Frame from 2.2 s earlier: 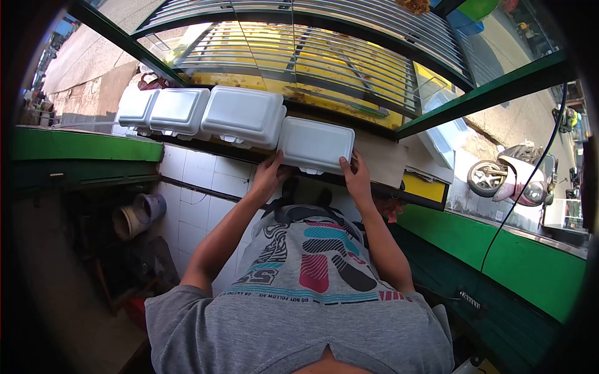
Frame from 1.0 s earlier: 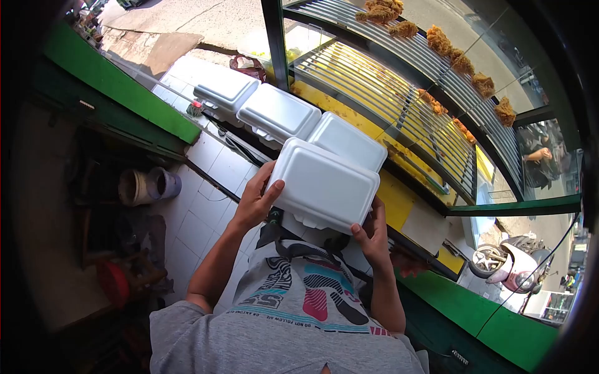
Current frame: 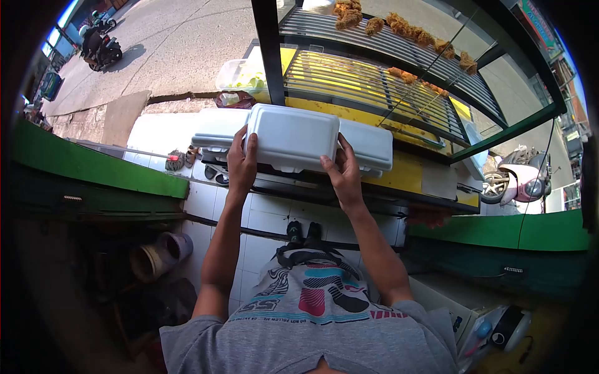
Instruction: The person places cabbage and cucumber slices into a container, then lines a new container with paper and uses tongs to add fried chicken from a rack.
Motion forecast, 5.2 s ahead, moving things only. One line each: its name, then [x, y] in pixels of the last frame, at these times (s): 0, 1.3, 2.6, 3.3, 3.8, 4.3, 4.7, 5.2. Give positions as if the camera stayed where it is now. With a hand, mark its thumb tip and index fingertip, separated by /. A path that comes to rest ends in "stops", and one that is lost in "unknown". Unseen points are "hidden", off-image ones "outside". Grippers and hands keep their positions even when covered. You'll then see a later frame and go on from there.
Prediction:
closed white foam box: [293, 137] [293, 120] stops
open white foam box: [475, 155] [475, 155] [475, 155] [475, 155] [475, 155] [474, 158] [478, 152] [495, 163]
sliding glass panel: [449, 89] [449, 89] [449, 89] [401, 55] [391, 65] stops
left hand: [253, 134]/[251, 126] [281, 214]/[285, 211] [411, 205]/[408, 200] [411, 112]/[387, 88] [437, 179]/[438, 173] [472, 177]/[466, 180] stops
right hand: [323, 157]/[337, 135] [353, 232]/[353, 237] [480, 148]/[486, 136] [439, 142]/[449, 115] [479, 172]/[481, 168] [473, 178]/[472, 174] [485, 173]/[482, 172] [500, 196]/[502, 190]

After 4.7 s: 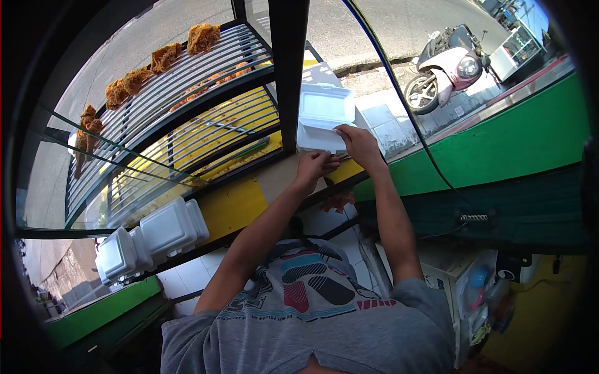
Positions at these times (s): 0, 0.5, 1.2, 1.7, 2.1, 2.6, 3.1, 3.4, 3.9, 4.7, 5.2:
open white foam box: [326, 106] [347, 108] [284, 190] [252, 210] [252, 209] [252, 202] [255, 195] stops
brown paper sheet: [278, 179] [278, 179] [278, 179] [278, 179] [294, 172] [288, 174] [265, 210] [273, 209] [269, 208] [268, 212] [268, 218]
left hand: [329, 150]/[332, 154] [315, 155]/[321, 160] [259, 215]/[258, 208] [226, 227]/[231, 231] [226, 226]/[230, 229] [226, 220]/[230, 222] [229, 214]/[234, 218] [230, 213]/[236, 217] [231, 213]/[238, 212] [229, 213]/[237, 210] [231, 210]/[232, 208]
right hand: [338, 134]/[337, 133] [371, 160]/[368, 150] [310, 236]/[305, 227] [298, 209]/[296, 199] [315, 173]/[321, 165] [316, 197]/[316, 183] [263, 238]/[252, 227] [266, 234]/[250, 223] [253, 241]/[239, 221] [289, 186]/[293, 184] [290, 194]/[294, 192]

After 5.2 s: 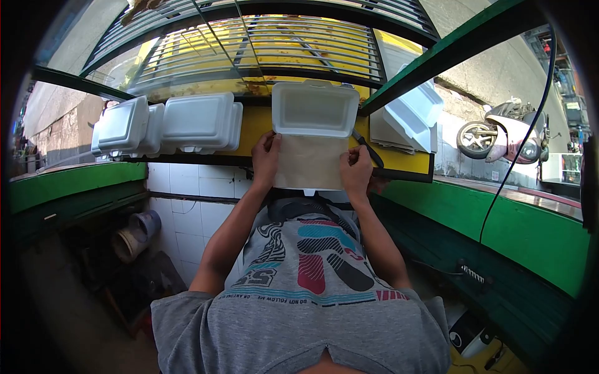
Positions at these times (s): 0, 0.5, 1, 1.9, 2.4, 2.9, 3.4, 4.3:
left hand: [279, 135]/[279, 133] [291, 142]/[287, 142] [293, 148]/[285, 134] [292, 151]/[284, 129] [300, 169]/[291, 137] [291, 174]/[307, 159] [289, 176]/[304, 166] [286, 171]/[290, 170]
right hand: [346, 152]/[351, 154] [340, 149]/[348, 143] [340, 148]/[346, 145] [337, 153]/[346, 144] [337, 149]/[347, 142] [335, 146]/[344, 137] [319, 180]/[311, 165] [334, 175]/[334, 174]

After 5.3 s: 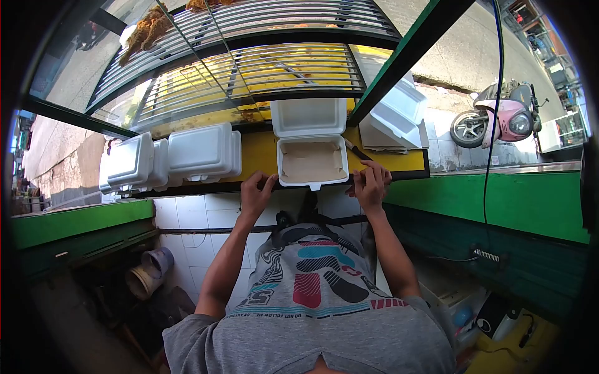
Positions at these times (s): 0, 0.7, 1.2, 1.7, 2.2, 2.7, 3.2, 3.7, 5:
open white foam box: [311, 137] [305, 165] [288, 188] [291, 191] [289, 201] [299, 170] [307, 142] stops
brown paper sheet: [312, 162] [307, 191] [291, 214] [294, 217] [291, 226] [299, 195] [307, 166] [314, 164] [314, 164]
metal tongs with green handle: [298, 79] [298, 79] [298, 79] [299, 100] [341, 163] [348, 199] [359, 179] [352, 139] [285, 50]
left hand: [275, 180]/[270, 179] [271, 157]/[276, 159] [256, 180]/[262, 184] [260, 183]/[266, 186] [258, 192]/[264, 195] [269, 158]/[270, 164] [278, 130]/[273, 133] [304, 196]/[293, 161] [286, 197]/[265, 156]
right hand: [357, 171]/[362, 169] [342, 147]/[342, 144] [298, 111]/[311, 101] [316, 121]/[324, 109] [353, 189]/[362, 176] [347, 226]/[359, 215] [358, 209]/[369, 196] [361, 176]/[371, 158] [294, 59]/[299, 55]

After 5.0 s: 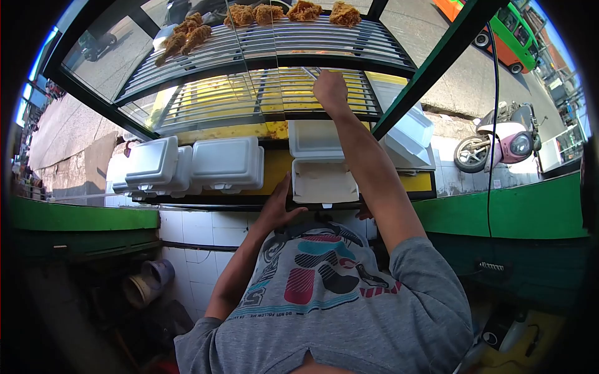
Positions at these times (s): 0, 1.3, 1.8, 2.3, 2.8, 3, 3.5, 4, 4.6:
open white foam box: [409, 134] [409, 134] [409, 134] [409, 134] [412, 123] [408, 137] [409, 158] stops
metal tongs with green handle: [312, 74] [360, 208] [395, 194] [337, 156] [323, 166] [316, 167] [305, 168] [312, 168] [337, 112]
left hand: [305, 211]/[288, 172] [374, 170]/[377, 161] [359, 147]/[361, 143] [352, 186]/[353, 178] [329, 191]/[329, 185] [323, 194]/[324, 191] [313, 195]/[314, 190] [320, 193]/[323, 188] [309, 184]/[305, 173]
right hand: [318, 82]/[323, 80] [373, 226]/[380, 208] [410, 221]/[415, 205] [353, 195]/[360, 180] [408, 147]/[412, 142] [419, 167]/[420, 162] [426, 197]/[422, 176] [371, 199]/[377, 177] [348, 144]/[362, 129]

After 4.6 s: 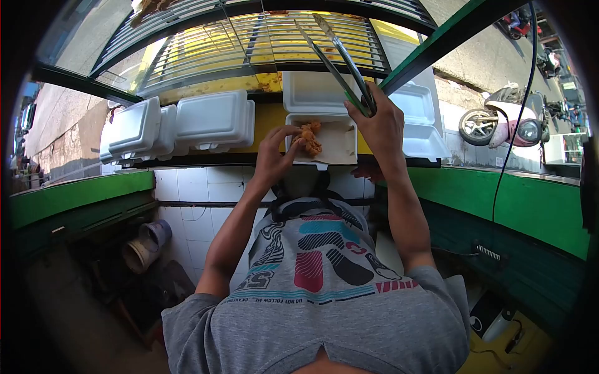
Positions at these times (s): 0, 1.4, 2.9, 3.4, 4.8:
open white foam box: [320, 115] [320, 115] [320, 115] [322, 116] [299, 162]
brown paper sheet: [329, 140] [329, 140] [329, 140] [332, 145] [314, 192]
metal tongs with green handle: [339, 64] [327, 53] [370, 151] [372, 123] [334, 100]
fried chicken piece: [308, 139] [308, 139] [308, 139] [306, 141] [289, 190]
fried chicken piece: hidden [290, 16] [290, 16] [327, 123] [311, 157]
left hand: [303, 143]/[300, 130] [295, 165]/[281, 133] [296, 164]/[284, 133] [286, 139]/[281, 129] [265, 157]/[274, 163]
right hand: [349, 101]/[366, 85] [343, 87]/[357, 75] [393, 189]/[398, 169] [392, 167]/[401, 143] [344, 124]/[356, 101]

